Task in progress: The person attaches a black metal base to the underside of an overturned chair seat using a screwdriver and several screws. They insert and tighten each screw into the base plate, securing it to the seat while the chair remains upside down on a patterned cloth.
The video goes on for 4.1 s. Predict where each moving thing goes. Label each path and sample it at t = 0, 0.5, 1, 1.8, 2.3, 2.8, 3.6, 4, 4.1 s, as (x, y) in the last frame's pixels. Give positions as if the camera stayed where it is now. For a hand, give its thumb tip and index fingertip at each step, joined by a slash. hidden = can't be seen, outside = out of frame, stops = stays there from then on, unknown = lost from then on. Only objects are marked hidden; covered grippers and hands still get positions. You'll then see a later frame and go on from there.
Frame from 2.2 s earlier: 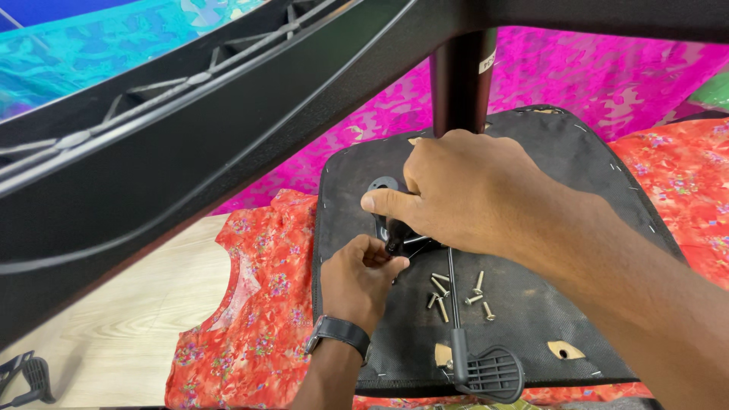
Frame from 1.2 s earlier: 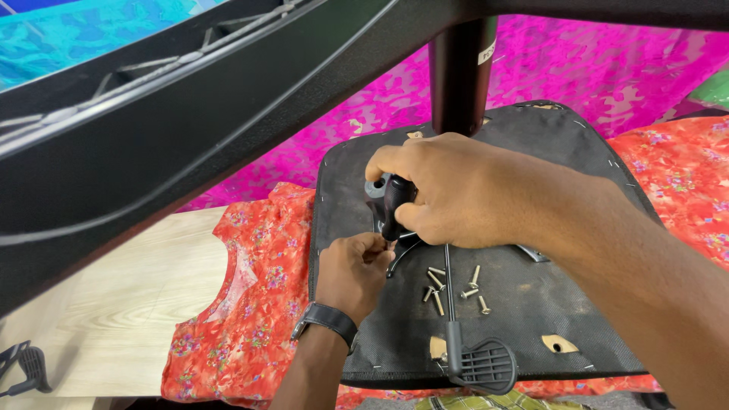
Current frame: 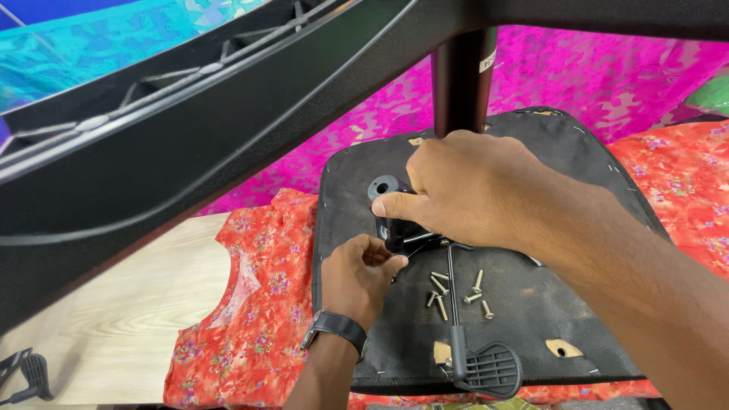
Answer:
black-handled screwdriver: (396, 230) (396, 225) (398, 225) (395, 226) (397, 221) (405, 216) (402, 216) (402, 228) (403, 230)
right hand: (391, 210)/(450, 214) (410, 213)/(422, 200) (414, 218)/(376, 189) (415, 208)/(389, 179) (398, 229)/(376, 188) (400, 228)/(398, 179) (395, 214)/(376, 179) (396, 209)/(451, 212) (402, 213)/(449, 214)

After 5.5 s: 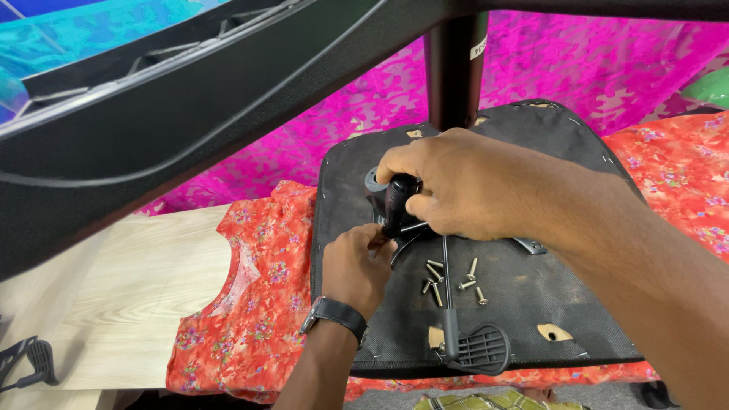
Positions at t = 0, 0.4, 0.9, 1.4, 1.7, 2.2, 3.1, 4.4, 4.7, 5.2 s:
left hand: (392, 243)/(387, 236) (398, 248)/(386, 244) (406, 252)/(381, 239) (391, 249)/(385, 244) (406, 252)/(378, 239) (393, 243)/(392, 232) (406, 248)/(385, 244) (393, 245)/(383, 242) (406, 254)/(378, 235) (392, 244)/(383, 249)
right hand: (401, 206)/(368, 179) (399, 213)/(435, 207) (397, 201)/(414, 179) (422, 195)/(389, 174) (390, 190)/(438, 205) (399, 184)/(381, 161) (390, 192)/(443, 199) (412, 206)/(390, 180) (395, 205)/(420, 190) (407, 190)/(386, 171)

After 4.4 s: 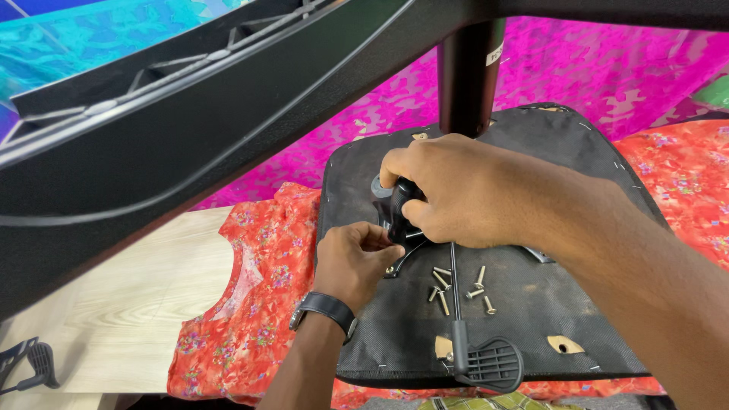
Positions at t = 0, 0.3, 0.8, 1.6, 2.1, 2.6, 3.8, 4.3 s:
left hand: (398, 251)/(388, 248) (411, 260)/(382, 242) (397, 250)/(387, 255) (394, 253)/(393, 247) (410, 255)/(386, 255) (392, 253)/(387, 246) (408, 254)/(385, 254) (393, 256)/(392, 249)
right hand: (418, 214)/(397, 187) (402, 213)/(426, 197) (414, 197)/(392, 178) (408, 196)/(389, 180) (379, 188)/(429, 184) (426, 197)/(402, 179) (388, 203)/(449, 200) (419, 215)/(391, 183)

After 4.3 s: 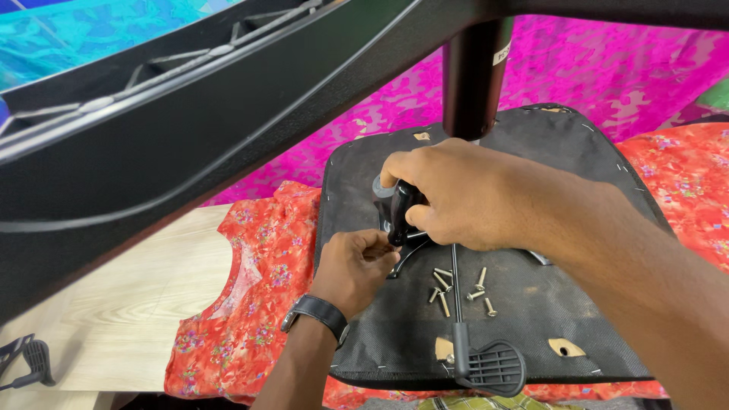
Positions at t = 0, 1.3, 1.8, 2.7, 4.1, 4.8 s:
black-handled screwdriver: (400, 218) (405, 215) (403, 221) (392, 208) (411, 208) (413, 211)
left hand: (395, 256)/(394, 249) (396, 271)/(386, 266) (401, 261)/(390, 259) (396, 250)/(387, 249) (393, 266)/(379, 271) (392, 266)/(385, 270)
right hand: (422, 215)/(394, 183) (404, 199)/(404, 176) (389, 204)/(416, 190) (391, 218)/(390, 166) (403, 201)/(419, 183) (406, 204)/(420, 187)

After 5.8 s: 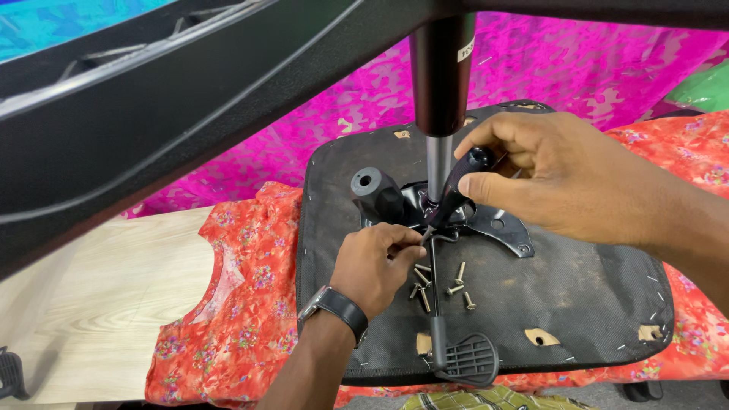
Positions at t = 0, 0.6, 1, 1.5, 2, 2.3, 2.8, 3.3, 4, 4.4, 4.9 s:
black-handled screwdriver: (454, 191) (502, 185) (486, 197) (484, 223) (456, 234) (449, 247) (450, 256) (465, 233) (525, 199) (543, 197) (545, 208)
left hand: (419, 250)/(419, 238) (447, 233)/(442, 217) (404, 259)/(410, 248) (435, 275)/(424, 261) (436, 268)/(437, 260) (436, 276)/(436, 266) (440, 273)/(438, 265) (427, 259)/(425, 248) (411, 255)/(368, 221) (409, 232)/(399, 238) (509, 257)/(499, 246)
right hand: (463, 186)/(457, 169) (464, 220)/(479, 204) (461, 233)/(489, 218) (463, 242)/(480, 208) (445, 252)/(458, 227) (454, 272)/(464, 247) (446, 274)/(459, 258) (452, 254)/(466, 248) (501, 212)/(518, 212) (523, 222)/(540, 219) (523, 234)/(535, 230)

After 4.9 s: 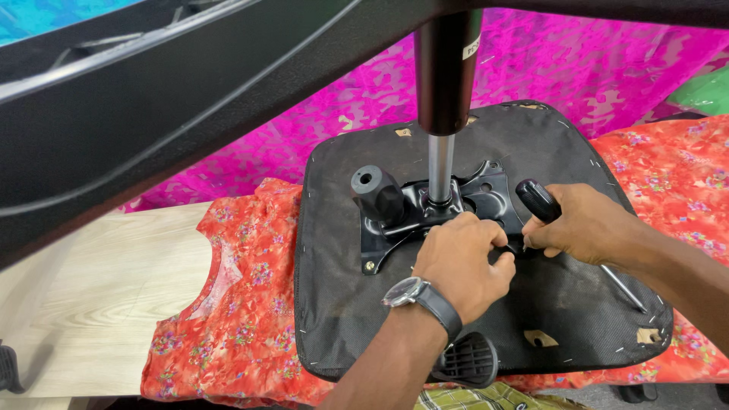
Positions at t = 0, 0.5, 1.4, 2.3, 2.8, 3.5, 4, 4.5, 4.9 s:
black-handled screwdriver: (547, 210) (543, 215) (543, 211) (531, 209) (536, 194) (531, 175) (529, 169) (522, 163) (526, 159)
left hand: (510, 257)/(500, 246) (523, 261)/(510, 244) (524, 273)/(494, 236) (540, 260)/(515, 244) (539, 258)/(515, 245) (534, 249)/(515, 246) (534, 254)/(521, 243) (538, 257)/(516, 248) (537, 256)/(516, 240)
right hand: (524, 234)/(536, 231) (513, 243)/(538, 241) (510, 236)/(536, 240) (512, 222)/(524, 229) (519, 208)/(522, 209) (512, 171)/(523, 147) (514, 160)/(523, 133) (508, 160)/(522, 133) (510, 157)/(528, 129)

